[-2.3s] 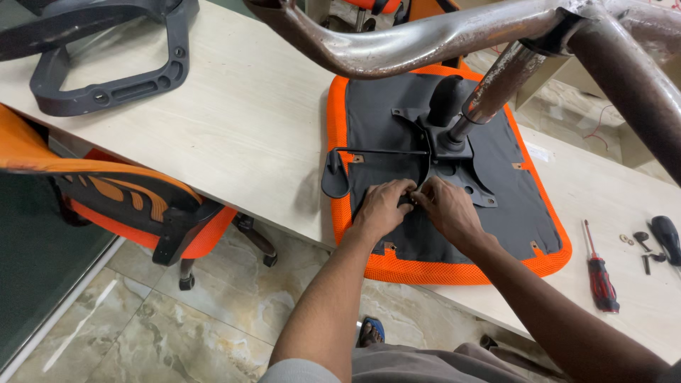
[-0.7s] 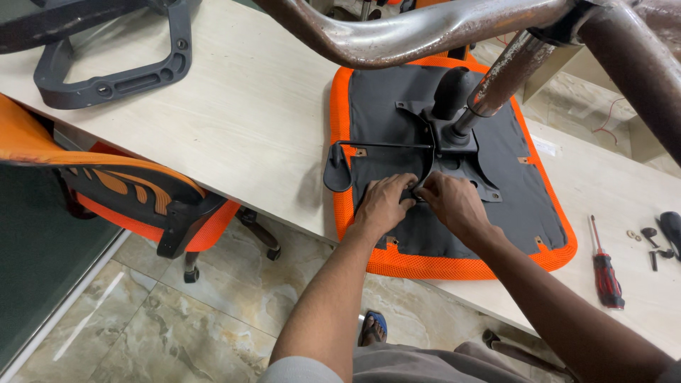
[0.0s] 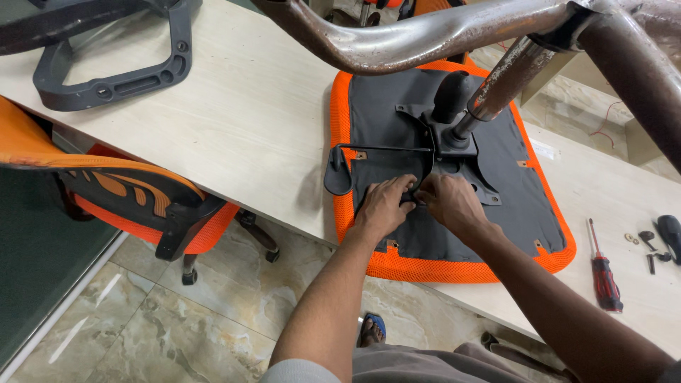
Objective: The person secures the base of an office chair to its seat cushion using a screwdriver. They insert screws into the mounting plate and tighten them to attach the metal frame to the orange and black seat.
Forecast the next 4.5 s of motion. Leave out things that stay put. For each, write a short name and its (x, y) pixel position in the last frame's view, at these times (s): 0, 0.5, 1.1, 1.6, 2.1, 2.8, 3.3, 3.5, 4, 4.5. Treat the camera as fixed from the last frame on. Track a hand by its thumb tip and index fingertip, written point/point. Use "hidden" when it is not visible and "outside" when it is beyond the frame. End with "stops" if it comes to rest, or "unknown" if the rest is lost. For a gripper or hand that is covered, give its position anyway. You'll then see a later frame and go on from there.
black-handled screwdriver: (671, 238) (671, 238) (671, 238) (671, 238) (671, 238) (671, 238) (671, 238) (671, 238) (671, 238) (649, 227)
left hand: (412, 207)/(414, 180) (411, 207)/(414, 182) (411, 206)/(414, 181) (411, 206)/(414, 180) (413, 208)/(415, 180) (403, 238)/(398, 216) (428, 280)/(416, 250) (447, 280)/(434, 253) (552, 272)/(541, 248) (563, 266)/(547, 249)
right hand: (421, 196)/(424, 192) (422, 201)/(425, 185) (417, 202)/(427, 193) (421, 195)/(427, 191) (418, 198)/(423, 181) (420, 216)/(421, 204) (471, 254)/(468, 238) (511, 252)/(506, 239) (607, 234)/(613, 218) (645, 231)/(653, 230)

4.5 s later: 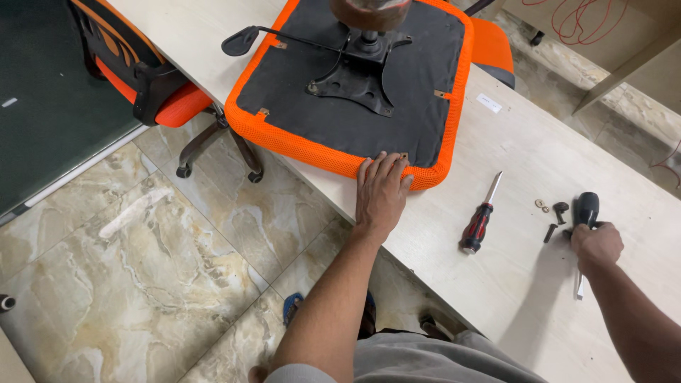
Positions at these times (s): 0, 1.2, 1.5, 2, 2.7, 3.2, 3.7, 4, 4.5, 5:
black-handled screwdriver: (584, 226) (320, 66) (340, 29) (348, 27) (342, 23) (335, 17) (326, 12) (314, 4) stops
left hand: (411, 177)/(405, 159) (264, 115)/(274, 111) (282, 79)/(291, 77) (304, 93)/(312, 88) (305, 96)/(312, 90) (318, 101)/(322, 85) (327, 91)/(328, 92) (327, 87)/(332, 88) (327, 83)/(331, 86) (329, 91)/(333, 92)
right hand: (578, 228)/(592, 233) (327, 59)/(328, 62) (349, 17)/(351, 32) (355, 19)/(356, 39) (351, 18)/(351, 35) (346, 15)/(344, 31) (321, 32)/(335, 28) (319, 23)/(327, 9) (309, 23)/(316, 7) (307, 22)/(318, 18)

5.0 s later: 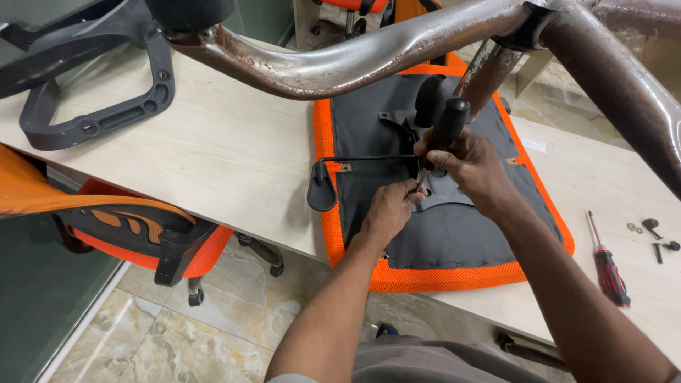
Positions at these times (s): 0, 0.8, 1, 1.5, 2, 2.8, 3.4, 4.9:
left hand: (421, 193)/(423, 190) (418, 198)/(422, 196) (414, 196)/(424, 190) (409, 199)/(421, 190) (416, 194)/(421, 192) (415, 195)/(419, 193) (421, 200)/(425, 197) (413, 199)/(423, 193)
right hand: (424, 153)/(425, 141) (429, 159)/(425, 143) (420, 153)/(427, 149) (424, 164)/(416, 141) (420, 166)/(420, 151) (426, 163)/(429, 150) (426, 165)/(421, 151) (422, 157)/(430, 138)

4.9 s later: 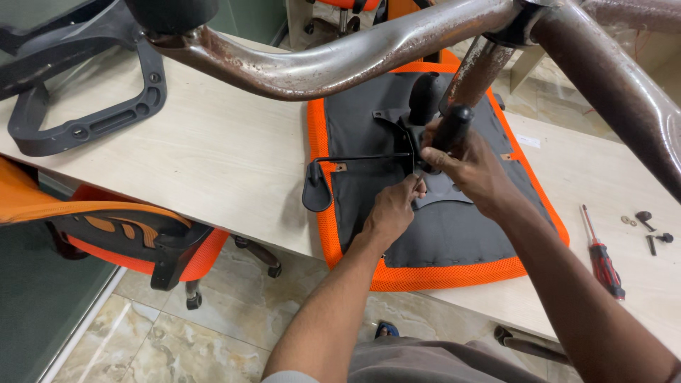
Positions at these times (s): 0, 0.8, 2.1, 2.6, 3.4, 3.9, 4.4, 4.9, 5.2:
right hand: (418, 154)/(426, 134) (420, 150)/(429, 133) (439, 140)/(442, 113) (434, 132)/(451, 113) (434, 136)/(458, 116) (426, 137)/(435, 113) (433, 145)/(424, 114) (438, 145)/(434, 113) (435, 136)/(433, 102)

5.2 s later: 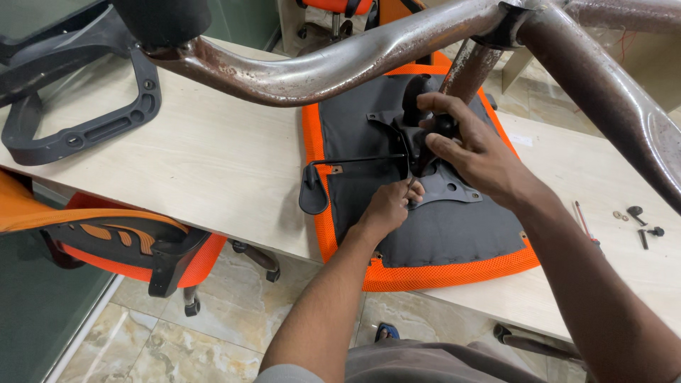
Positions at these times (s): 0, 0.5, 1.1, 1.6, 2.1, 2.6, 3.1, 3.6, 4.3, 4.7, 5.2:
black-handled screwdriver: (428, 151) (422, 155) (434, 154) (432, 149) (420, 146) (423, 146) (417, 143) (412, 144) (407, 151) (446, 203) (490, 316)
left hand: (404, 202)/(421, 191) (407, 202)/(421, 194) (406, 201)/(419, 193) (412, 197)/(413, 195) (413, 195)/(413, 196) (411, 196)/(414, 193) (409, 194)/(415, 189) (413, 194)/(416, 190) (413, 192)/(414, 183) (411, 208)/(407, 200) (420, 271)/(411, 267)
right hand: (427, 140)/(425, 107) (425, 144)/(415, 121) (425, 134)/(437, 122) (435, 138)/(446, 116) (429, 123)/(425, 112) (440, 125)/(432, 109) (440, 119)/(428, 103) (435, 124)/(428, 108) (451, 128)/(463, 106) (498, 165)/(504, 146) (463, 217)/(461, 205)

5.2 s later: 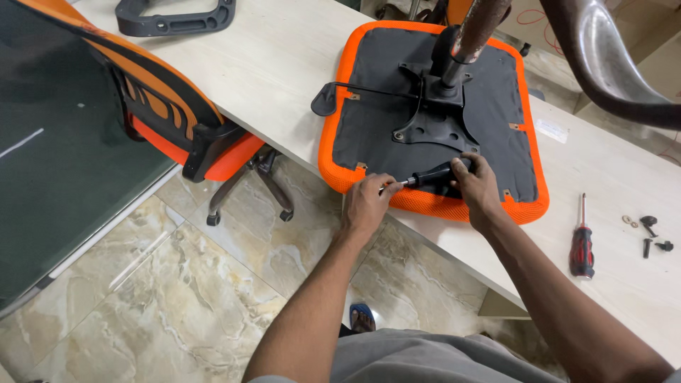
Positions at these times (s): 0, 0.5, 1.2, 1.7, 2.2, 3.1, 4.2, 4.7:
black-handled screwdriver: (426, 178) (550, 222) (632, 242) (643, 240) stops
black bolt: (647, 248) (647, 248) (647, 248) (665, 243) (678, 225) hidden (536, 207) (526, 198)
small metal washer: (626, 219) (626, 219) (626, 219) (626, 219) (626, 219) (604, 191) (507, 205) (506, 201)
left hand: (399, 185)/(393, 182) (535, 250)/(524, 245) (637, 268)/(637, 248) (631, 270)/(632, 254) (629, 248)/(622, 235) (606, 211)/(592, 203) (519, 213)/(509, 196) (521, 210)/(510, 193)
right hand: (455, 161)/(459, 157) (542, 210)/(544, 199) (607, 238)/(624, 218) (649, 248)/(654, 238) (667, 222)/(660, 217) (621, 195)/(603, 196) (535, 188)/(523, 185) (532, 186)/(520, 184)

